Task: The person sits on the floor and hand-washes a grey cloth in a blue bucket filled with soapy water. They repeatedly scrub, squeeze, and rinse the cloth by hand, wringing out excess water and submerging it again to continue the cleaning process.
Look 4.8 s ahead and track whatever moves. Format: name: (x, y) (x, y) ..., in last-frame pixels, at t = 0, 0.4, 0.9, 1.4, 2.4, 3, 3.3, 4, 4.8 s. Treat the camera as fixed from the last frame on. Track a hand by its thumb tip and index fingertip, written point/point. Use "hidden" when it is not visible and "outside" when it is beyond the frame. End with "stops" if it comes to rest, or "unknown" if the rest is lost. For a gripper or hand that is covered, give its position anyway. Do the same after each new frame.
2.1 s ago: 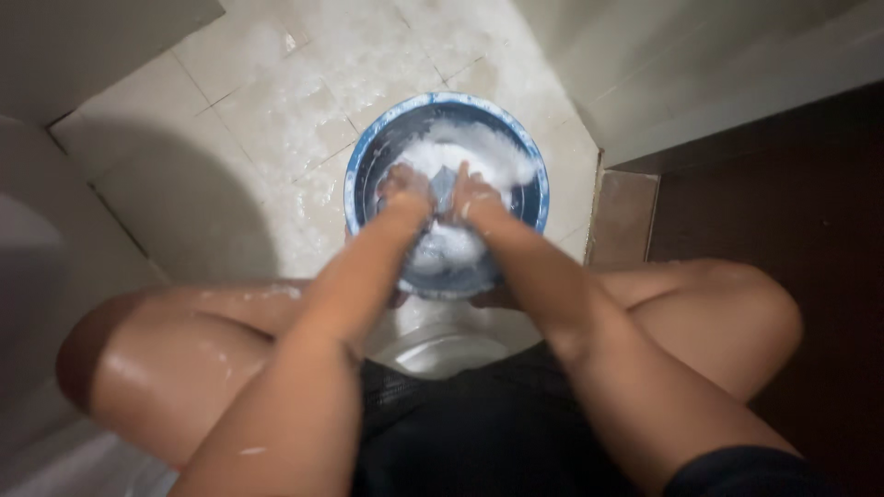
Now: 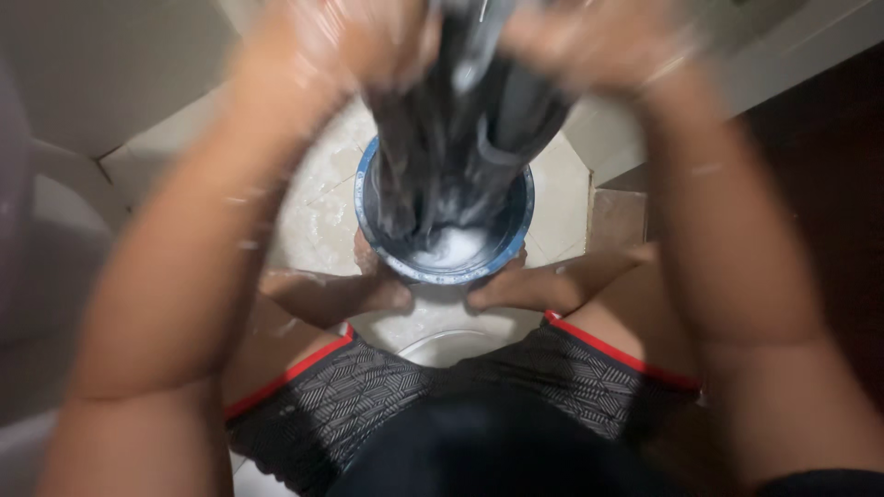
grey cloth: hidden (450, 220) (450, 218) (451, 217) (457, 126) (453, 240) (455, 223) (463, 162) (464, 112)

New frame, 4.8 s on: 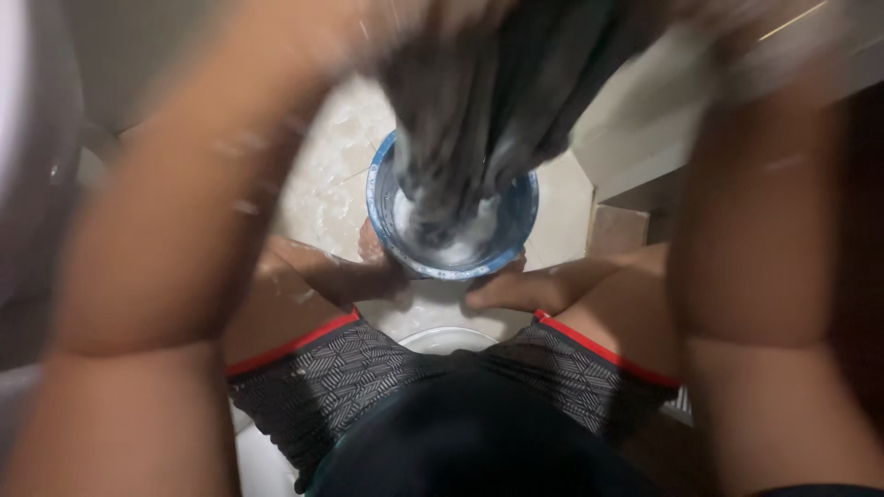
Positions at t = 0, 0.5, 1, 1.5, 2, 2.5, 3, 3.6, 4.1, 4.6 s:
grey cloth: (477, 97) (446, 214) (448, 208) (451, 199) (442, 166) (453, 192) (466, 202) (447, 181) (447, 160) (458, 218)
left hand: (445, 45)/(443, 20) (446, 229)/(437, 215) (448, 252)/(438, 247) (451, 190)/(441, 183) (432, 95)/(446, 106) (446, 161)/(460, 169) (469, 171)/(472, 179) (435, 145)/(430, 144) (397, 106)/(409, 114) (462, 166)/(468, 173)
right hand: (544, 49)/(547, 37) (444, 236)/(458, 222) (444, 257)/(454, 249) (460, 198)/(465, 191) (463, 207)/(470, 189) (434, 172)/(441, 165) (486, 140)/(489, 171) (480, 206)/(464, 192) (501, 163)/(490, 149) (452, 155)/(460, 169)

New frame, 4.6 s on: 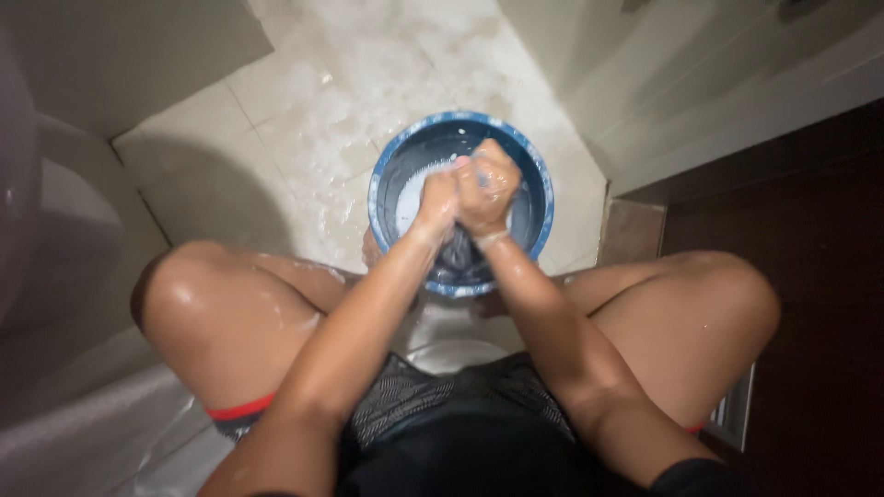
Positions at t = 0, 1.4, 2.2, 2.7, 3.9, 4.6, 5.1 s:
grey cloth: (464, 228) (444, 188) (457, 176) (486, 223) (468, 218) (455, 205) (468, 202)
left hand: (468, 165)/(475, 172) (428, 128)/(428, 132) (408, 106)/(414, 113) (478, 183)/(484, 188) (476, 174)/(480, 182) (458, 164)/(430, 177) (449, 205)/(446, 175)
right hand: (456, 164)/(465, 178) (490, 215)/(490, 202) (526, 194)/(517, 145) (496, 158)/(497, 173) (456, 188)/(464, 182) (477, 197)/(471, 181) (493, 176)/(491, 184)

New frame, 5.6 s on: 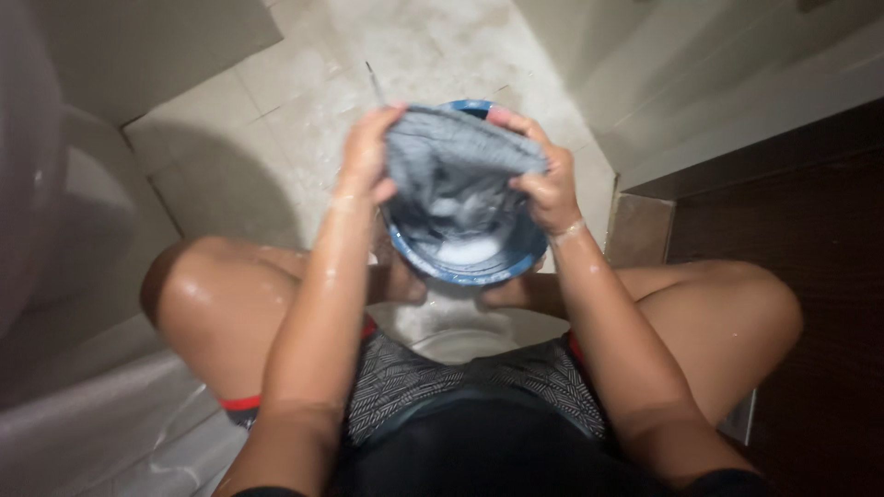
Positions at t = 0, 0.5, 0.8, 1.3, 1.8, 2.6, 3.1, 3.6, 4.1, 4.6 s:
grey cloth: (459, 168) (470, 199) (474, 193) (449, 183) (471, 217) (441, 187) (478, 216) (482, 206) (456, 174) (473, 209)
left hand: (397, 111)/(406, 118) (472, 158)/(481, 158) (476, 167)/(471, 154) (394, 104)/(406, 122) (469, 167)/(476, 170) (397, 123)/(411, 134) (469, 184)/(479, 198) (468, 178)/(462, 145) (403, 121)/(418, 127) (469, 161)/(471, 170)
right hand: (522, 187)/(503, 138) (471, 166)/(474, 169) (502, 130)/(510, 158) (493, 190)/(485, 171) (478, 162)/(479, 174) (494, 200)/(489, 187) (484, 138)/(487, 161) (512, 119)/(514, 157) (517, 166)/(502, 126) (459, 189)/(466, 194)

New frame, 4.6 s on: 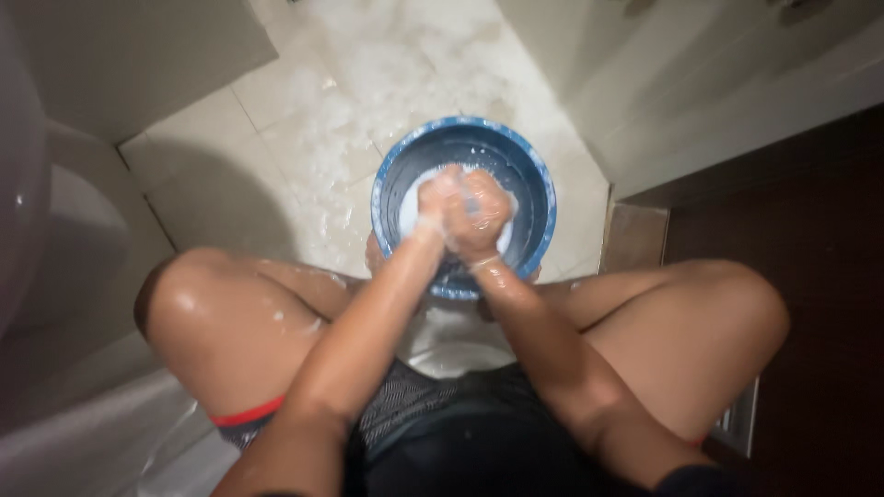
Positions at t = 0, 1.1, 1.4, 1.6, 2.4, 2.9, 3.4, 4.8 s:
grey cloth: (467, 210) (475, 175) (479, 205) (466, 194) (452, 180) (478, 206) (461, 202) (482, 208)
left hand: (461, 163)/(464, 171) (431, 127)/(445, 139) (466, 162)/(475, 169) (461, 155)/(468, 167) (404, 128)/(430, 122) (479, 185)/(484, 187) (439, 175)/(427, 162) (483, 175)/(494, 180)
right hand: (452, 191)/(459, 195) (521, 172)/(508, 123) (479, 156)/(490, 162) (465, 178)/(474, 180) (495, 190)/(484, 162) (491, 153)/(494, 167) (490, 151)/(509, 173) (493, 162)/(492, 166)

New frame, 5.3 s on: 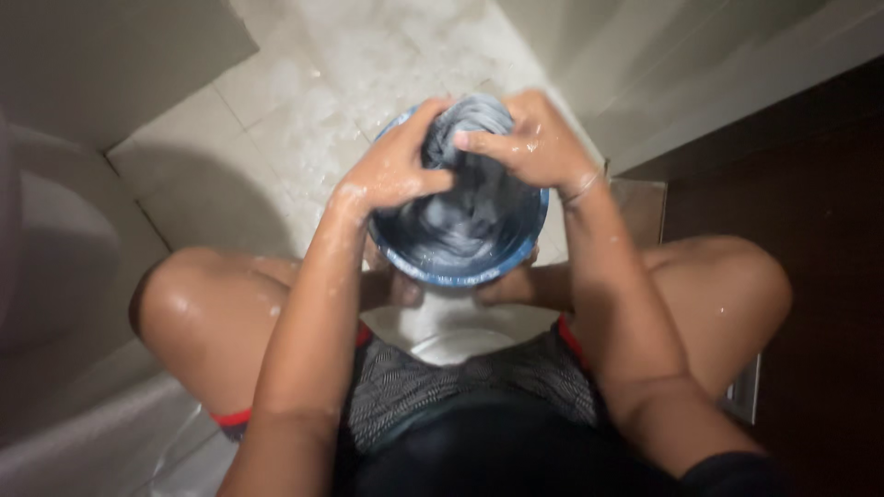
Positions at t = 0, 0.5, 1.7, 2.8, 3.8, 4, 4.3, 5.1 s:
grey cloth: (467, 177) (430, 176) (453, 195) (452, 189) (419, 186) (439, 175) (461, 184) (454, 194)
left hand: (449, 176)/(453, 113) (378, 119)/(395, 119) (446, 185)/(460, 161) (439, 134)/(456, 149) (397, 153)/(411, 150) (387, 125)/(410, 134) (457, 158)/(464, 172) (441, 201)/(453, 179)
right hand: (463, 140)/(467, 141) (477, 184)/(470, 166) (449, 177)/(449, 170) (448, 180)/(450, 167) (461, 206)/(460, 190) (504, 160)/(484, 130) (472, 139)/(474, 137) (481, 199)/(497, 182)

